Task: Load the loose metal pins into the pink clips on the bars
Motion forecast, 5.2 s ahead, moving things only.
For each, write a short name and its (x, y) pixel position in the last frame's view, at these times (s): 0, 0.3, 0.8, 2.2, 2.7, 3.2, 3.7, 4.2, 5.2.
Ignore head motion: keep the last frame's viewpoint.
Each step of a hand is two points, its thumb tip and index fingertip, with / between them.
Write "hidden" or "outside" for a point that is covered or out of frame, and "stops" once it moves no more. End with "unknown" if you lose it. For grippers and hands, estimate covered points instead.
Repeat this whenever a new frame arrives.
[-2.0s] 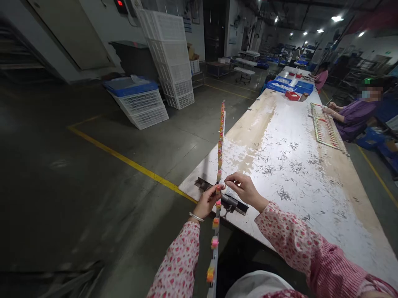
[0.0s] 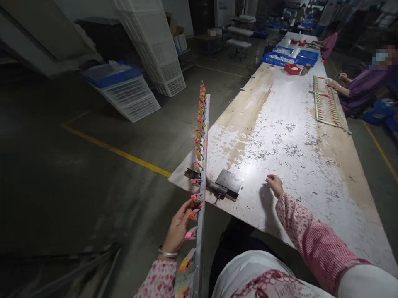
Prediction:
long metal bar with pink and yellow clips: (202, 189) (202, 191) (201, 195) (206, 178) (213, 181) (210, 190) (210, 211) (207, 209) (205, 211)
small metal pin: (266, 181) (243, 185) (199, 197) hidden hidden hidden hidden hidden hidden
small metal pin: hidden hidden hidden hidden hidden hidden (274, 178) (210, 207) (205, 209)
left hand: (191, 207)/(195, 199) (192, 207)/(197, 197) (204, 203)/(207, 190) (202, 217)/(200, 209) (214, 208)/(207, 201) (208, 222)/(203, 211) (202, 218)/(202, 208) (211, 214)/(212, 202) (211, 213)/(212, 203)
right hand: (266, 179)/(266, 179) (245, 183)/(245, 181) (204, 196)/(205, 193) (270, 182)/(268, 181) (274, 182)/(272, 184) (269, 186)/(269, 186) (271, 176)/(272, 175) (213, 206)/(212, 204) (209, 207)/(208, 207)

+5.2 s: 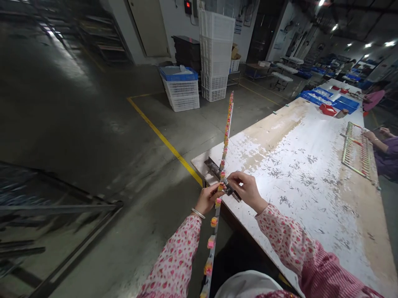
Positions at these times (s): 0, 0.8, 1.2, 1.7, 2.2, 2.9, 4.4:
long metal bar with pink and yellow clips: (220, 189) (221, 188) (221, 189) (219, 191) (224, 180) (225, 185) (221, 194)
small metal pin: hidden hidden hidden hidden hidden (274, 209) (237, 197)
left hand: (225, 192)/(227, 186) (225, 192)/(225, 189) (225, 192)/(224, 193) (224, 193)/(224, 193) (214, 200)/(213, 193) (216, 204)/(217, 200) (223, 207)/(225, 200)
right hand: (230, 180)/(228, 181) (228, 182)/(223, 183) (224, 183)/(222, 184) (222, 186)/(219, 184) (278, 201)/(277, 203) (276, 209)/(275, 210) (242, 199)/(240, 197)

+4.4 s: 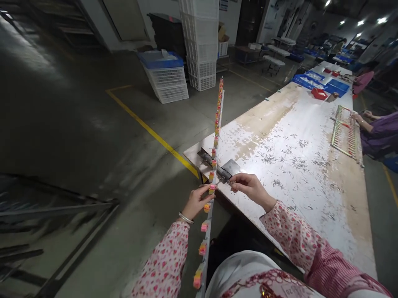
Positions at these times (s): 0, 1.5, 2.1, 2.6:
long metal bar with pink and yellow clips: (213, 182) (218, 170) (217, 190) (215, 191)
small metal pin: hidden hidden (248, 191) (214, 205)
left hand: (215, 194)/(217, 188) (208, 208)/(209, 202) (218, 210)/(220, 201) (219, 210)/(220, 203)
right hand: (232, 184)/(232, 183) (274, 200)/(274, 200) (250, 191)/(248, 190) (218, 206)/(214, 205)

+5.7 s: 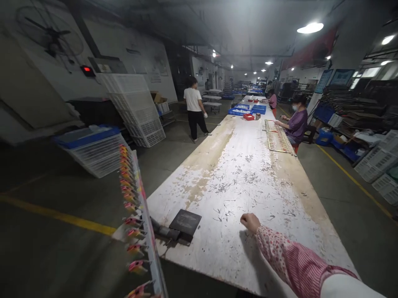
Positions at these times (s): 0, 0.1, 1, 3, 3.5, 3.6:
long metal bar with pink and yellow clips: hidden (150, 245) outside (147, 267) outside outside
small metal pin: (241, 221) (230, 217) outside hidden hidden hidden
small metal pin: hidden hidden hidden (232, 225) outside outside
right hand: (241, 218)/(240, 221) (231, 217)/(230, 220) outside (232, 228)/(232, 225) outside outside

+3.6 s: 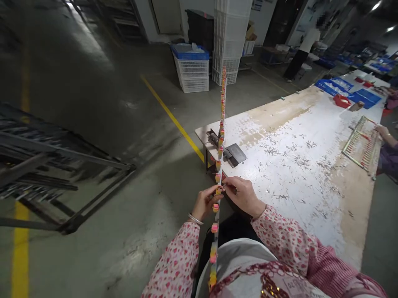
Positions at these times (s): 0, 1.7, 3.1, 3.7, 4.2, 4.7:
long metal bar with pink and yellow clips: (220, 175) (225, 168) stops
small metal pin: hidden hidden (256, 180) (231, 202) hidden hidden
left hand: (222, 195)/(224, 188) (219, 208)/(218, 203) (224, 210)/(225, 203) (228, 209)/(228, 203) (228, 211)/(229, 202) unknown
right hand: (227, 186)/(222, 183) (266, 180)/(266, 182) (255, 182)/(254, 182) (235, 203)/(232, 201) (230, 208)/(226, 206) (270, 188)/(270, 188)

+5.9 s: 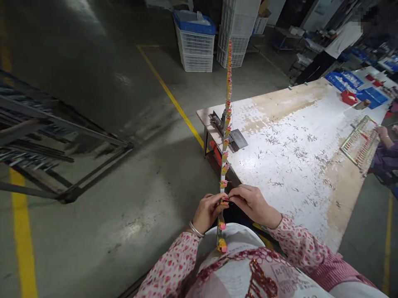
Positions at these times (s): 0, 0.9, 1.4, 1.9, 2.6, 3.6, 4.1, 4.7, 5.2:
long metal bar with pink and yellow clips: (225, 149) (225, 148) (233, 146) (243, 143) (240, 145) (237, 151) (236, 147) (237, 152) (244, 147)
small metal pin: hidden hidden hidden hidden (266, 194) (254, 220) hidden hidden hidden
left hand: (229, 205)/(229, 197) (211, 222)/(213, 215) unknown
right hand: (232, 199)/(228, 199) (276, 180)/(273, 179) (279, 177)/(277, 179) unknown

